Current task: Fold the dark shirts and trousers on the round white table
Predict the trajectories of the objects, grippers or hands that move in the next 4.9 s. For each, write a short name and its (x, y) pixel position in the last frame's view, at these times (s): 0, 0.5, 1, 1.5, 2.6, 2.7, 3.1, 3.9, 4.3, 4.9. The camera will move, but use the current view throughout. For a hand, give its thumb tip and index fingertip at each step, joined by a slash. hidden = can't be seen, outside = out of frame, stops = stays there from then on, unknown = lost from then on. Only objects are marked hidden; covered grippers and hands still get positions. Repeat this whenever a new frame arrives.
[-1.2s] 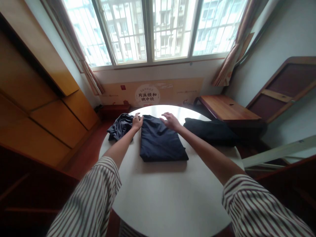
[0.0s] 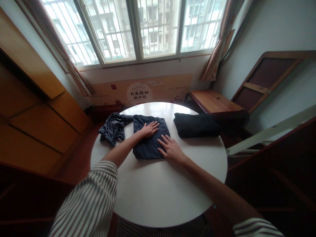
navy folded trousers: (151, 138) (151, 138) (151, 138) (151, 136) (154, 157) (153, 158) (155, 153) (156, 153) (155, 153) (153, 159)
left hand: (158, 129)/(160, 124) (157, 121)/(159, 118) (142, 164)/(148, 153) (136, 150)/(142, 148) (140, 146)/(143, 141) (141, 161)/(146, 153) (136, 135)/(138, 135) (136, 131)/(138, 128) (133, 131)/(138, 129) (139, 132)/(135, 132)
right hand: (159, 149)/(158, 140) (156, 151)/(163, 138) (156, 160)/(164, 137) (169, 157)/(161, 146) (159, 150)/(157, 140) (161, 164)/(157, 151) (146, 196)/(137, 168) (137, 155)/(139, 158) (137, 157)/(139, 160) (154, 133)/(156, 135)

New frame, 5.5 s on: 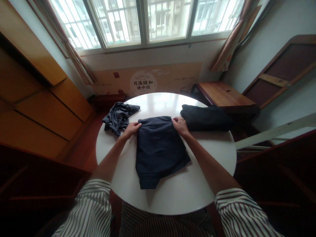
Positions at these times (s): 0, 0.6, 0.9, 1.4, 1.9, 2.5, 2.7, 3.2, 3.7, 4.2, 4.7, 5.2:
navy folded trousers: (159, 149) (159, 149) (159, 149) (158, 150) (158, 150) (158, 150) (159, 148) (159, 147) (160, 163) (161, 170) stops
left hand: (143, 124)/(142, 127) (141, 119)/(141, 125) (140, 119)/(139, 123) (144, 125)/(146, 123) (143, 124)/(146, 123) (143, 124)/(146, 122) (143, 122)/(143, 118) (152, 126)/(153, 123) (138, 177)/(149, 178) (156, 155)/(161, 151) (145, 156)/(144, 145) (150, 165)/(149, 150)
right hand: (172, 120)/(171, 121) (171, 116)/(171, 119) (170, 117)/(170, 115) (157, 130)/(160, 122) (143, 139)/(141, 133) (143, 199)/(135, 170) (145, 204)/(137, 171) (152, 177)/(146, 161) (183, 168)/(170, 166) (166, 155)/(159, 147) (172, 147)/(170, 139) (161, 164)/(161, 148)

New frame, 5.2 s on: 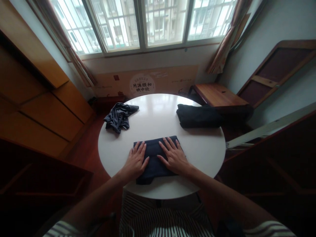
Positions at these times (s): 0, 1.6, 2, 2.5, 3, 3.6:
navy folded trousers: (156, 159) (200, 110) (198, 114) (196, 114) (199, 113) (199, 113)
left hand: (149, 158)/(148, 145) (186, 109)/(179, 106) (196, 116)/(192, 110) (190, 121)/(191, 116) (184, 112)/(187, 108) (162, 116)/(163, 111)

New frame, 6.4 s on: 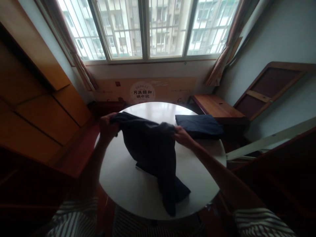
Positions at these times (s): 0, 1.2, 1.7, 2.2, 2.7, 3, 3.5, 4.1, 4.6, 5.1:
dark gray polo shirt: (153, 150) (143, 158) (140, 161) (137, 167) (143, 164) (143, 165) (144, 170) (145, 167) (146, 171) (150, 136)
left hand: (121, 117)/(121, 119) (126, 140)/(121, 137) (137, 127)/(136, 127) (122, 152)/(117, 149) (136, 129)/(140, 122) (139, 132)/(132, 123) (148, 148)/(153, 149) (123, 139)/(124, 137) (119, 136)/(123, 135) unknown
right hand: (166, 130)/(168, 133) (178, 175)/(182, 178) (125, 210)/(136, 204) (160, 140)/(162, 135) (180, 174)/(174, 174) (171, 151)/(173, 153) (165, 144)/(159, 134) (176, 141)/(175, 143) (185, 132)/(184, 133) (156, 130)/(156, 127)

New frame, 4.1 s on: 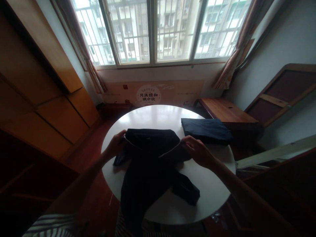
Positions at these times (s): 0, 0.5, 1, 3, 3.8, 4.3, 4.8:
dark gray polo shirt: (151, 169) (152, 174) (155, 139) (155, 153) (158, 157) (155, 161) (156, 161)
right hand: (181, 145)/(180, 147) (191, 136)/(190, 137) (162, 133)/(161, 130) (209, 191)/(205, 191) (187, 126)/(189, 130) (178, 117)/(182, 116) unknown

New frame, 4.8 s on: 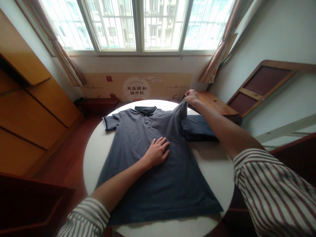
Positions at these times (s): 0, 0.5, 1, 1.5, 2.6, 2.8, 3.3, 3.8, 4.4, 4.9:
dark gray polo shirt: (152, 163) (152, 163) (151, 161) (148, 157) (146, 149) (146, 152) (148, 157) (149, 154) stops

